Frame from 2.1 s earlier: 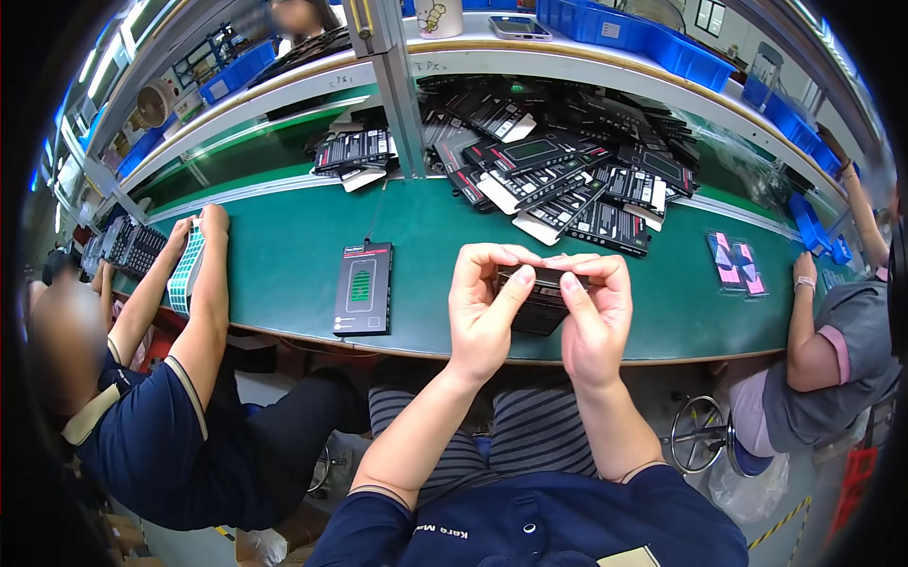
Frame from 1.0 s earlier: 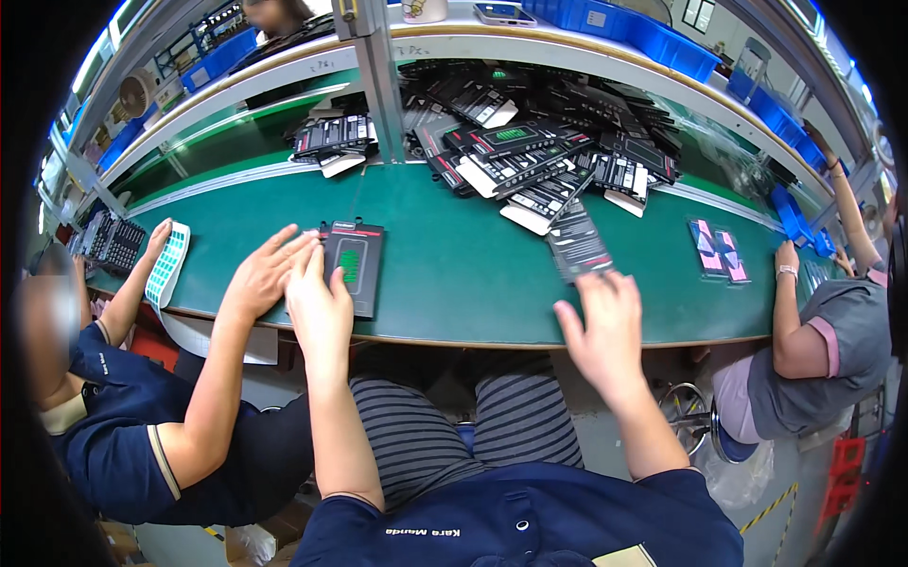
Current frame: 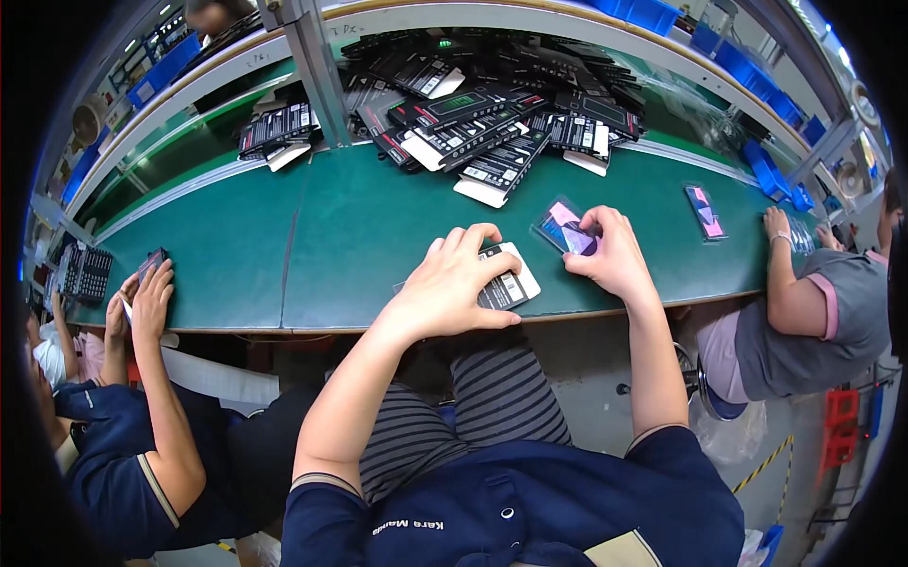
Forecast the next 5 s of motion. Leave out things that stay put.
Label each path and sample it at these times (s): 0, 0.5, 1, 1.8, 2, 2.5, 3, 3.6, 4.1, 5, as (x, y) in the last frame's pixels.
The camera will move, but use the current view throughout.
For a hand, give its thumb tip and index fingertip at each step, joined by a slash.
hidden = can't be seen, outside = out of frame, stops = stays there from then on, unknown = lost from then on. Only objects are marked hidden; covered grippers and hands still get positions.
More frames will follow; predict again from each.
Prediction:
black retail box: (485, 281) (486, 290) (484, 225) (479, 241) (485, 249) (316, 264) (283, 268) stops
black retail box: (499, 167) (499, 167) (499, 167) (499, 167) (499, 167) (495, 164) (513, 292) (503, 269) (499, 273) (503, 225)
pink item in clear blister pack: (567, 230) (549, 287) hidden hidden hidden hidden hidden hidden hidden hidden
pink item in clear blister pack: (704, 213) (704, 213) (704, 213) (704, 213) (704, 213) (704, 213) (704, 213) (585, 255) (558, 273) hidden
left hand: (506, 322)/(510, 272) (505, 322)/(502, 254) (523, 257)/(452, 204) (485, 213)/(459, 214) (466, 219)/(451, 211) (306, 265)/(282, 229) (491, 332)/(510, 266) (525, 309)/(529, 242) (515, 312)/(509, 242) (472, 204)/(452, 196)
right hand: (572, 261)/(587, 233) (562, 314)/(551, 278) (523, 220)/(496, 200) (513, 240)/(536, 214) (489, 257)/(525, 223) (500, 231)/(487, 211) (637, 206)/(641, 185) (579, 291)/(585, 254) (571, 298)/(549, 256) (521, 213)/(529, 202)

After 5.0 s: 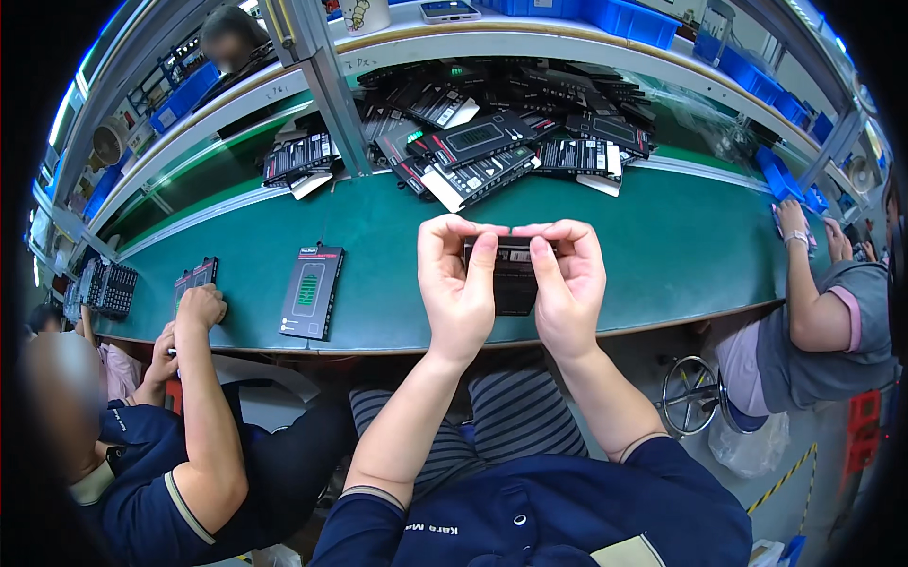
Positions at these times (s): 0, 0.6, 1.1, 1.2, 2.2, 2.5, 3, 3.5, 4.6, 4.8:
black retail box: (511, 272) (497, 279) (311, 287) (171, 266) stops
black retail box: (480, 137) (480, 137) (480, 137) (473, 137) (489, 214) (487, 222) (484, 216) (467, 256) (468, 240) (467, 241)
left hand: (489, 236)/(471, 229) (473, 241)/(456, 233) (318, 295)/(290, 262) (344, 295)/(310, 258) (470, 248)/(486, 190) (460, 253)/(479, 183) (469, 226)/(470, 175) (421, 171)/(430, 172) (432, 178)/(439, 179) (434, 177)/(439, 179)
right hand: (535, 243)/(543, 232) (496, 281)/(534, 257) (480, 249)/(467, 194) (481, 214)/(475, 151) (513, 240)/(502, 173) (511, 253)/(499, 187) (500, 225)/(497, 187) (492, 275)/(504, 250) stops

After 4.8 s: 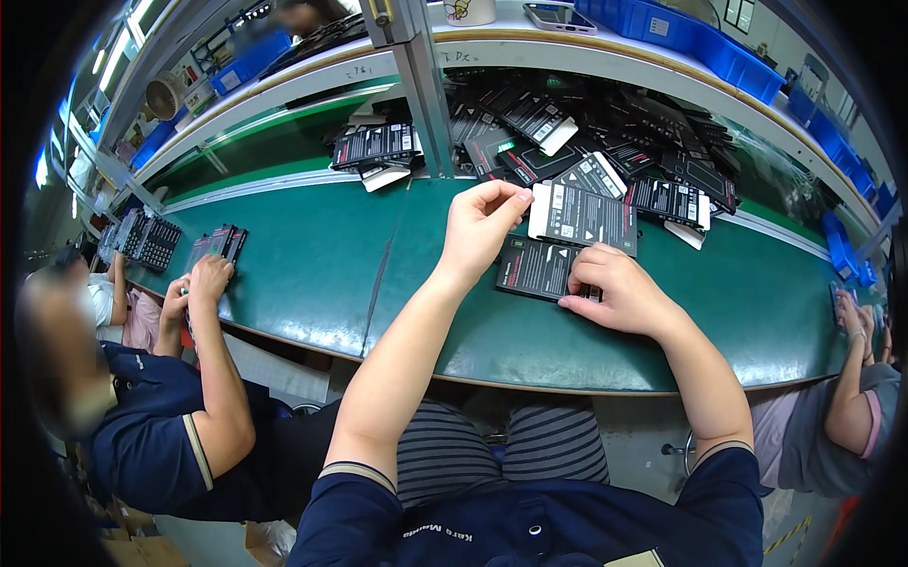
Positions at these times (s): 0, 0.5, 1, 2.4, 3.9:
black retail box: (548, 271) (550, 272) (553, 272) (520, 264) (525, 278)
bunch of black retail boxes: hidden hidden hidden (338, 561) (385, 556)
left hand: (527, 198)/(530, 200) (526, 197)/(532, 201) (534, 199)/(538, 206) (358, 551)/outside outside/(414, 560)
right hand: (567, 306)/(582, 293) (562, 316)/(569, 296) (562, 321)/(559, 285) (552, 273)/(540, 252) (555, 291)/(545, 266)

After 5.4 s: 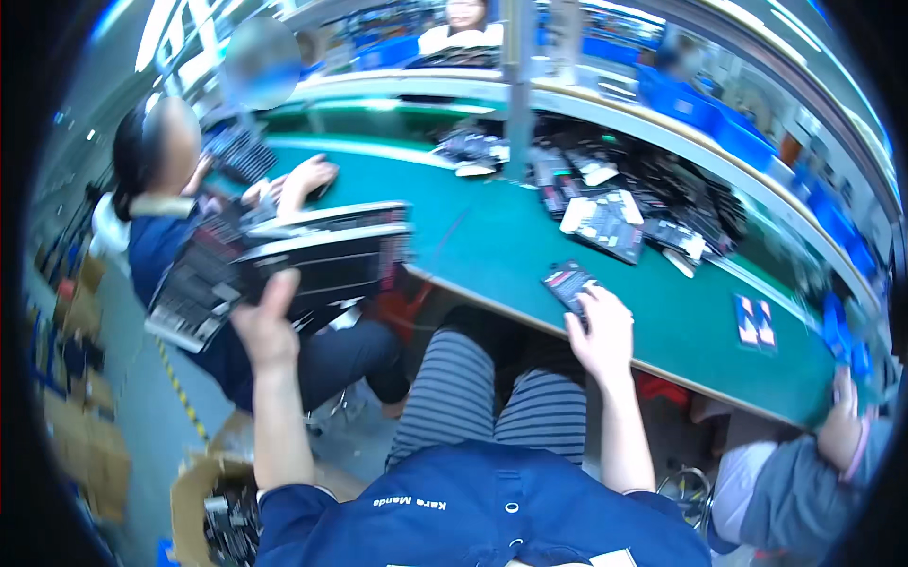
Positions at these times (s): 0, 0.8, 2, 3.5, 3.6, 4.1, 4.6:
black retail box: (575, 291) (605, 305) (606, 262) (454, 216) stops
black retail box: hidden hidden (516, 215) (534, 287) (564, 304) (596, 302) (596, 303)
pink item in clear blister pack: (765, 323) (765, 323) (765, 323) (765, 323) (765, 323) (726, 301) (677, 316)
left hand: (282, 286)/(268, 263) (603, 288)/(620, 253) (607, 308)/(602, 246) (505, 277)/(522, 251) (533, 325)/(561, 299) (600, 332)/(616, 290) (594, 335)/(612, 290)
right hand: (577, 318)/(589, 297) (587, 325)/(596, 316) (627, 284)/(625, 262) (541, 315)/(545, 308) (595, 312)/(597, 310) (699, 318)/(724, 310) (661, 346)/(680, 335)

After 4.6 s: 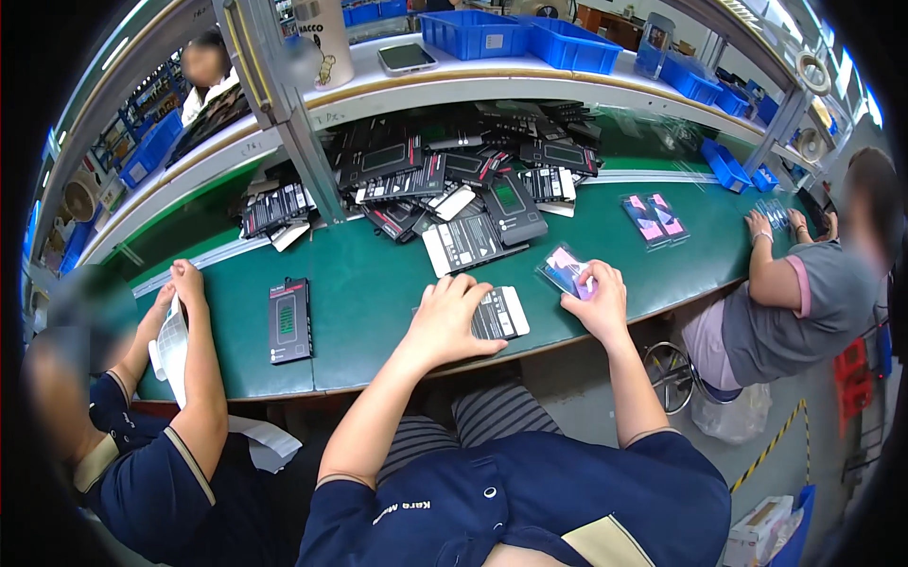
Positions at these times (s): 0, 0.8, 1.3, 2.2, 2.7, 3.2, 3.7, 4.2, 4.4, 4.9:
black retail box: (468, 242) (468, 242) (468, 242) (468, 242) (468, 242) (468, 242) (458, 278) (457, 353) (454, 329) (460, 317)
black retail box: (480, 315) (449, 326) (466, 285) (443, 310) (439, 315) (437, 312) (291, 298) (283, 322) stops
pink item in clear blister pack: (567, 272) (507, 317) (469, 280) hidden hidden hidden hidden hidden hidden hidden
pink item in clear blister pack: (643, 218) (643, 218) (643, 218) (643, 218) (643, 218) (643, 218) (643, 218) (622, 219) (565, 284) hidden
left hand: (497, 343)/(486, 287) (487, 347)/(484, 298) (498, 310)/(444, 247) (441, 288)/(416, 280) (428, 294)/(407, 293) (383, 277)/(380, 265) (321, 323)/(308, 292) (475, 334)/(442, 313) (482, 348)/(461, 297) (478, 343)/(449, 286)
right hand: (564, 301)/(576, 280) (514, 339)/(502, 292) (508, 275)/(497, 247) (464, 291)/(458, 277) (458, 296)/(471, 284) (444, 318)/(465, 308) (429, 346)/(438, 298) (608, 238)/(620, 232) (562, 305)/(575, 288) (491, 332)/(470, 289)

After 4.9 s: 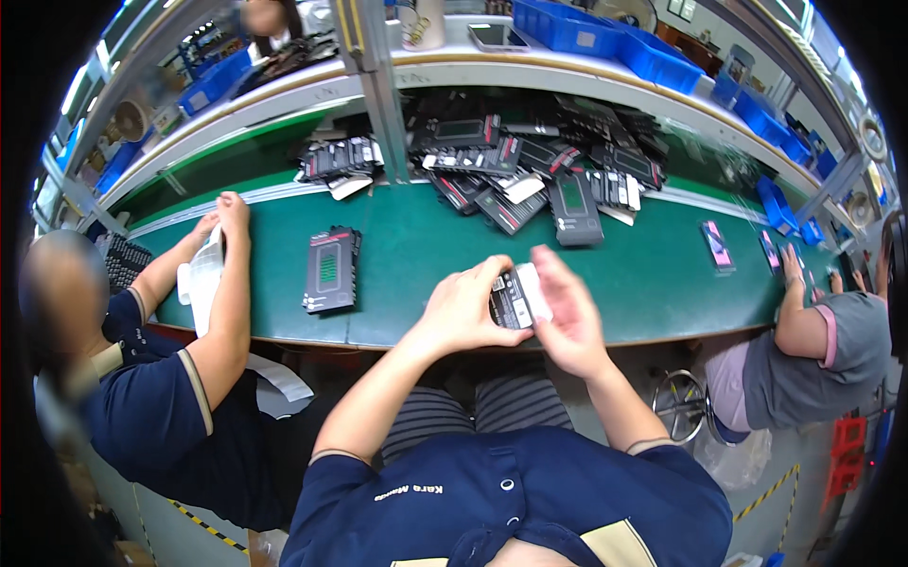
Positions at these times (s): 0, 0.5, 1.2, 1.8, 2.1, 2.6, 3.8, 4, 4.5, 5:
black retail box: (508, 299) (487, 288) (380, 272) (323, 273) stops
black retail box: (575, 207) (575, 207) (575, 207) (555, 285) (555, 326) (494, 310) (493, 311) (512, 263) (506, 286) (500, 286)
pink item in clear blister pack: (717, 244) (717, 244) (717, 244) (717, 244) (717, 244) (655, 263) (554, 314) hidden hidden hidden
left hand: (520, 328)/(503, 267) (477, 265)/(455, 248) (368, 273)/(341, 235) (547, 342)/(551, 286) (557, 349)/(573, 323) (533, 331)/(535, 282) (523, 332)/(519, 279) (531, 296)/(493, 229) (490, 269)/(470, 257) (462, 260)/(447, 242)
right hand: (536, 319)/(525, 272) (508, 273)/(507, 259) (476, 314)/(479, 292) (593, 329)/(579, 303) (699, 249)/(713, 235) (662, 273)/(673, 266) (547, 330)/(525, 285) (561, 286)/(555, 229) (518, 277)/(516, 264) (494, 295)/(520, 283)

